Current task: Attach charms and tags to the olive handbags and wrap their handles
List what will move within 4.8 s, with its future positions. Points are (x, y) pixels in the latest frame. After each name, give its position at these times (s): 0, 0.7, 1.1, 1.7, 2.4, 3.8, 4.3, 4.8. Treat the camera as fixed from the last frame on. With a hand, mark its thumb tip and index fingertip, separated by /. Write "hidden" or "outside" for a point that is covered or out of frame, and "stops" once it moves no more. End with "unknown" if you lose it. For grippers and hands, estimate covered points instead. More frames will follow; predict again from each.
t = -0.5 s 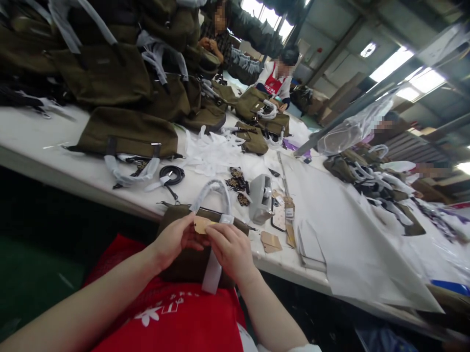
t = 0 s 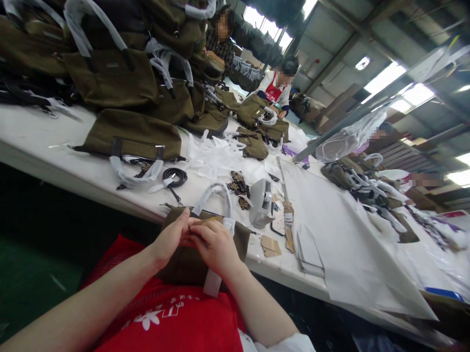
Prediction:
brown cardboard hang tag: (200, 224) (207, 226) (201, 234) (190, 218) (187, 218) hidden hidden hidden
left hand: (191, 209)/(209, 227) (215, 237)/(211, 236) (191, 248)/(185, 253) (175, 204)/(175, 205) (190, 218)/(184, 212) (197, 232)/(195, 240) stops
right hand: (192, 236)/(189, 231) (211, 216)/(208, 218) (212, 213)/(214, 218) (207, 200)/(209, 203) (197, 222)/(197, 222) (204, 234)/(203, 230) (202, 235)/(204, 233) (201, 234)/(205, 234)

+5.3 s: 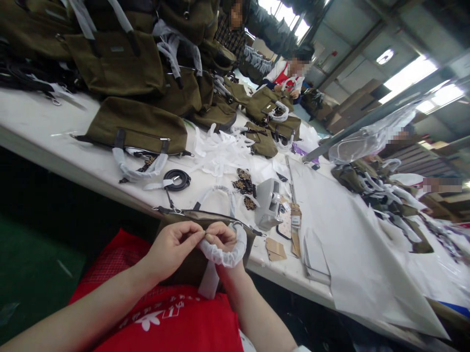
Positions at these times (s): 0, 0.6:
left hand: (203, 233)/(204, 240) (185, 205)/(183, 198)
right hand: (206, 237)/(209, 236) (215, 239)/(216, 232)

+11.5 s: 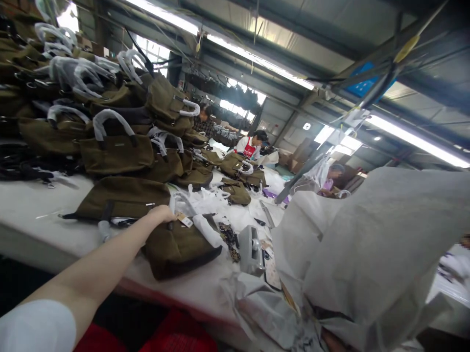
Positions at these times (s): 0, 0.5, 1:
large white stuffing paper sheet: hidden (357, 224) (310, 144)
left hand: (180, 218)/(171, 217) (184, 230)/(187, 227) (164, 247)/(172, 247)

